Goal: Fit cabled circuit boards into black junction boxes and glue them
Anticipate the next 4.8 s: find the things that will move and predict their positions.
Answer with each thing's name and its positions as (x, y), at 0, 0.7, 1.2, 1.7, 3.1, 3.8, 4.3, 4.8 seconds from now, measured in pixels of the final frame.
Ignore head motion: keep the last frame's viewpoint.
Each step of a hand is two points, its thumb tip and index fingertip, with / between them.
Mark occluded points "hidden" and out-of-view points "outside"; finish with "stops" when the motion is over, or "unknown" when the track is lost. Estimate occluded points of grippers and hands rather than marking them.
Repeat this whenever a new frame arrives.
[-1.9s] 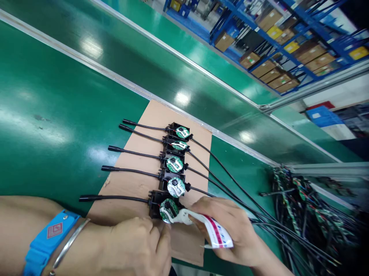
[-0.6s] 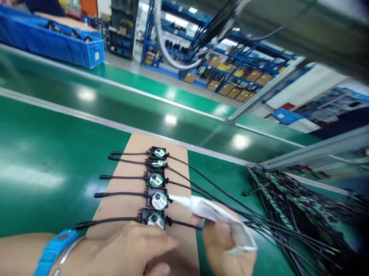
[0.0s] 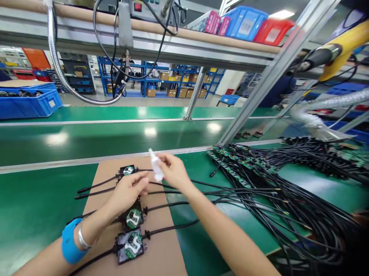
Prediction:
white glue tube: (156, 166) (180, 158) stops
left hand: (150, 181)/(152, 181) (109, 250)/(112, 251) (111, 247)/(112, 258) (112, 243)/(116, 249) (109, 250)/(118, 241) (121, 260)/(134, 251) (119, 261)/(133, 252) (126, 265)/(138, 243)
right hand: (160, 161)/(157, 158) (155, 224)/(153, 224) (156, 247)/(151, 258) (145, 247)/(134, 245) (123, 261)/(117, 248) (151, 245)/(145, 251) (147, 236)/(142, 244) (146, 242)/(141, 242)

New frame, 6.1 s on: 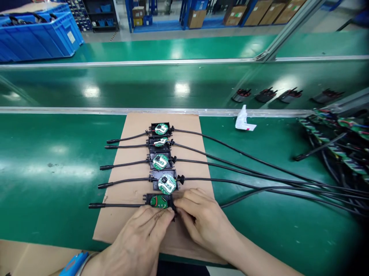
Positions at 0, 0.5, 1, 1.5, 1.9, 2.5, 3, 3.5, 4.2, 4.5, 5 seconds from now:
black junction box with cabled board: (160, 205) (162, 220) stops
left hand: (155, 237)/(174, 215) (147, 211)/(164, 191) (144, 188)/(148, 192) (147, 180)/(152, 185) (150, 181)/(153, 188) (151, 182)/(150, 179) (149, 182)/(152, 188) (157, 193)/(168, 193) (158, 200)/(174, 186) (158, 200)/(175, 182) (141, 163)/(144, 163)
right hand: (182, 204)/(176, 212) (191, 200)/(181, 201) (203, 204)/(187, 201) (176, 192)/(169, 190) (173, 193)/(164, 184) (166, 190)/(164, 188) (164, 198)/(163, 194) (187, 191)/(182, 198) (186, 184)/(181, 188) (185, 181)/(176, 182) (184, 160)/(178, 156)

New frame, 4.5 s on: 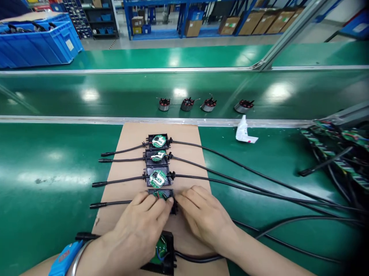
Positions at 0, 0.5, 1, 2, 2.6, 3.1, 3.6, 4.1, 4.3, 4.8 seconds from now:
black junction box with cabled board: (163, 201) (161, 208) stops
black junction box with cabled board: (157, 178) (157, 177) (158, 178) (158, 177) (159, 177) (160, 177) (160, 178) (160, 177) (160, 185) (156, 183)
left hand: (154, 223)/(173, 201) (137, 179)/(139, 179) (141, 179)/(146, 181) (134, 184)/(141, 186) (154, 186)/(159, 184) (151, 189)/(162, 187) (151, 196)/(164, 185) (154, 194)/(169, 179) (149, 186)/(165, 173) (139, 161)/(146, 161)
right hand: (183, 202)/(174, 201) (183, 177)/(177, 172) (184, 186)/(175, 192) (166, 189)/(159, 181) (180, 189)/(176, 187) (177, 174)/(179, 183) (175, 179)/(176, 183) (177, 177)/(172, 183) (176, 174)/(173, 180) (181, 160)/(174, 164)

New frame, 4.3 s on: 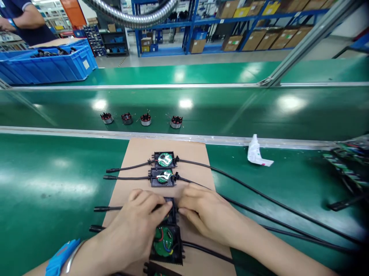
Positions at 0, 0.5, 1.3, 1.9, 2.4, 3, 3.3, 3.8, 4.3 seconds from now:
left hand: (153, 211)/(170, 196) (143, 181)/(150, 181) (147, 176)/(151, 178) (143, 187)/(147, 185) (149, 182)/(149, 188) (156, 190)/(162, 189) (156, 192)/(161, 194) (157, 192)/(162, 195) (155, 193)/(170, 186)
right hand: (182, 199)/(180, 204) (188, 185)/(180, 187) (170, 181)/(167, 182) (169, 187)/(165, 185) (154, 199)/(160, 202) (184, 188)/(179, 191) (179, 186)/(177, 190) (176, 175)/(182, 190) (182, 184)/(182, 189)

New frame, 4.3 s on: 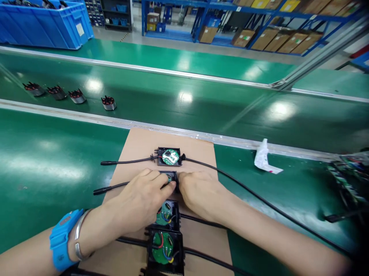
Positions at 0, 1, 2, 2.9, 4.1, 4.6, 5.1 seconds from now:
black junction box with cabled board: (170, 157) (170, 157) (170, 153) (169, 157) (163, 161) (165, 160) (167, 161)
left hand: (157, 193)/(173, 187) (157, 192)/(174, 182) (150, 164)/(157, 157) (157, 151)/(155, 155) (150, 154)/(145, 160) (149, 164)/(160, 160) (155, 167)/(166, 163)
right hand: (186, 185)/(185, 190) (184, 180)/(178, 182) (193, 162)/(187, 154) (182, 161)/(171, 158) (175, 167)/(168, 167) (182, 171)/(172, 159) (187, 167)/(184, 168)

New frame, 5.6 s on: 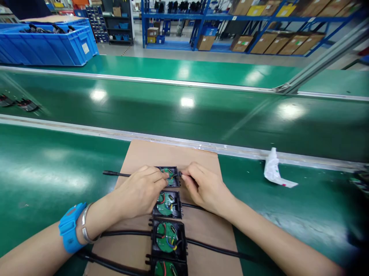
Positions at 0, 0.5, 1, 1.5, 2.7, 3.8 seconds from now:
black junction box with cabled board: hidden hidden hidden hidden (167, 240) (137, 120)
black junction box with cabled board: (169, 269) (169, 269) (169, 269) (169, 269) (167, 220) (140, 113)
black junction box with cabled board: (168, 238) (168, 238) (168, 238) (168, 238) (168, 207) (139, 107)
black junction box with cabled board: (167, 204) (167, 204) (167, 204) (167, 204) (170, 197) (137, 101)
black junction box with cabled board: (168, 177) (168, 176) (167, 178) (158, 177) (162, 175) (137, 96)
left hand: (160, 188)/(169, 186) (159, 188)/(171, 184) (159, 188)/(174, 180) (145, 174)/(147, 176) (134, 226)/(137, 183) (90, 127)/(88, 113)
right hand: (186, 176)/(184, 182) (184, 181)/(180, 185) (182, 178)/(179, 181) (160, 188)/(156, 176) (225, 233)/(215, 203) (202, 140)/(201, 134)

